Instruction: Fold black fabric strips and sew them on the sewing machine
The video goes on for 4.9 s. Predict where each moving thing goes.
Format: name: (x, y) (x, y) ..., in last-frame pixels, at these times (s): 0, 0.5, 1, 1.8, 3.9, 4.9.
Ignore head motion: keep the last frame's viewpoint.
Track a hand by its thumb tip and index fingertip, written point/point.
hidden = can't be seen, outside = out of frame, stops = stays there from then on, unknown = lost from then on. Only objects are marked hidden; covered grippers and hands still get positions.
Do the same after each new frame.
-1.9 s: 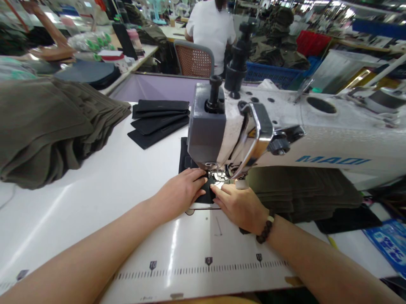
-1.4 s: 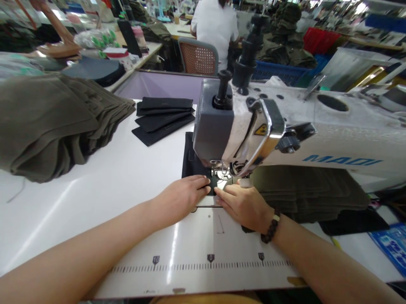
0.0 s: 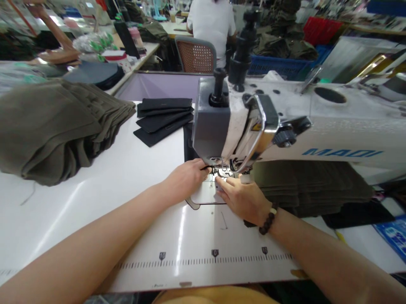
black folded fabric piece: (191, 148) (174, 192) (175, 184) (173, 163) (176, 131) (176, 131)
olive and black fabric piece: (303, 178) (303, 178) (303, 178) (303, 178) (194, 249) (180, 217)
left hand: (208, 175)/(208, 177) (209, 212)/(215, 205) (206, 204)/(213, 197) (207, 174)/(211, 175) unknown
right hand: (218, 191)/(217, 181) (219, 209)/(219, 204) (217, 205)/(219, 201) (218, 195)/(216, 183) outside/(239, 278) (221, 222)/(215, 215)

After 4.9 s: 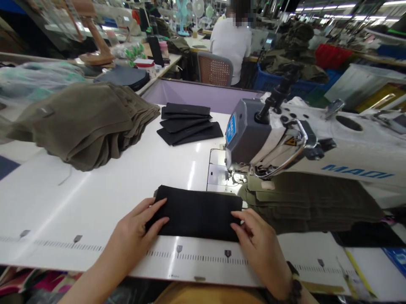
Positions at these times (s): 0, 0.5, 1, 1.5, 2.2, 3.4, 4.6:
olive and black fabric piece: (198, 214) (194, 212) (193, 212) (193, 212) (197, 215) (195, 210) (217, 176)
left hand: (165, 218)/(165, 200) (165, 218)/(162, 200) (162, 219)/(161, 202) (162, 216)/(162, 202) (160, 210)/(165, 201) (190, 215)/(195, 200) (224, 191)/(226, 181)
right hand: (236, 224)/(230, 216) (236, 215)/(227, 207) (236, 214)/(227, 204) (236, 214)/(226, 203) (233, 213)/(226, 205) (199, 220)/(197, 200) (235, 202)/(231, 197)

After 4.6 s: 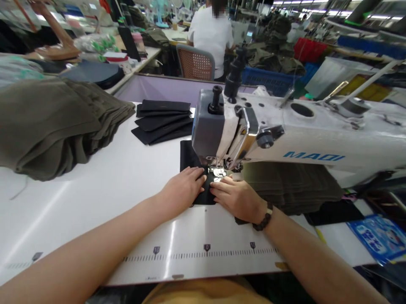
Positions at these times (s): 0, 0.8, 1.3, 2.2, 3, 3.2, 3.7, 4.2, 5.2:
olive and black fabric piece: (197, 173) (197, 166) (196, 165) (189, 149) (169, 189) (169, 191) (171, 176) (170, 161) (190, 182)
left hand: (203, 187)/(205, 178) (203, 181)/(204, 175) (203, 179)/(207, 171) (205, 175)/(205, 176) (208, 207)/(205, 202) (203, 209)/(207, 204) (201, 192)/(207, 187) (200, 175)/(206, 174) (194, 205)/(200, 194)
right hand: (213, 198)/(210, 193) (214, 195)/(211, 187) (214, 195)/(210, 184) (213, 192)/(211, 179) (213, 198)/(211, 191) (212, 204)/(213, 200) (212, 195)/(212, 187) (213, 194)/(212, 185) (213, 200)/(210, 194)

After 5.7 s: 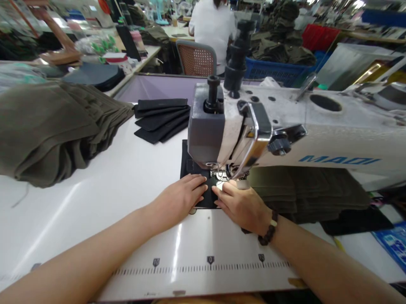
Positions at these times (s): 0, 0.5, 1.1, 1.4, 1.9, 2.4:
olive and black fabric piece: (197, 172) (196, 172) (193, 161) (189, 151) (180, 161) (173, 195)
left hand: (203, 196)/(208, 187) (202, 197)/(209, 191) (201, 186)/(208, 182) (202, 175)/(207, 175) (205, 194)/(205, 186) (202, 216)/(211, 208)
right hand: (216, 201)/(213, 191) (216, 200)/(214, 192) (217, 196)/(213, 186) (218, 195)/(215, 185) (217, 196)/(214, 189) (216, 211)/(219, 211)

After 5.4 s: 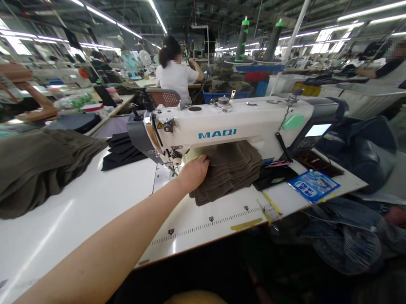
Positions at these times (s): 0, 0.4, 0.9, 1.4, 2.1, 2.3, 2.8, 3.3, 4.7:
olive and black fabric piece: (222, 164) (224, 162) (207, 188) (152, 223) (119, 216) (122, 214) (121, 208) (128, 209) (131, 208)
left hand: (205, 167)/(209, 164) (207, 161)/(210, 161) (197, 216)/(198, 216) (133, 251)/(138, 259) (105, 241)/(121, 236) (109, 234)/(119, 237) (104, 233)/(100, 206) (105, 232)/(114, 220) (103, 237)/(111, 222)

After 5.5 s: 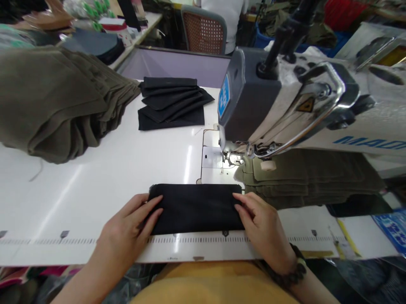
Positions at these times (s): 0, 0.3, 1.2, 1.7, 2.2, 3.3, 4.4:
olive and black fabric piece: (196, 208) (197, 207) (198, 210) (198, 211) (194, 208) (194, 206) (214, 160)
left hand: (158, 211)/(162, 197) (158, 211)/(163, 197) (153, 209)/(161, 199) (153, 210)/(160, 199) (156, 206)/(165, 194) (180, 216)/(177, 182) (225, 170)/(224, 160)
right hand: (240, 205)/(232, 196) (240, 205)/(232, 196) (238, 205)/(232, 196) (237, 206)/(233, 197) (233, 202)/(230, 197) (206, 224)/(203, 194) (231, 186)/(228, 174)

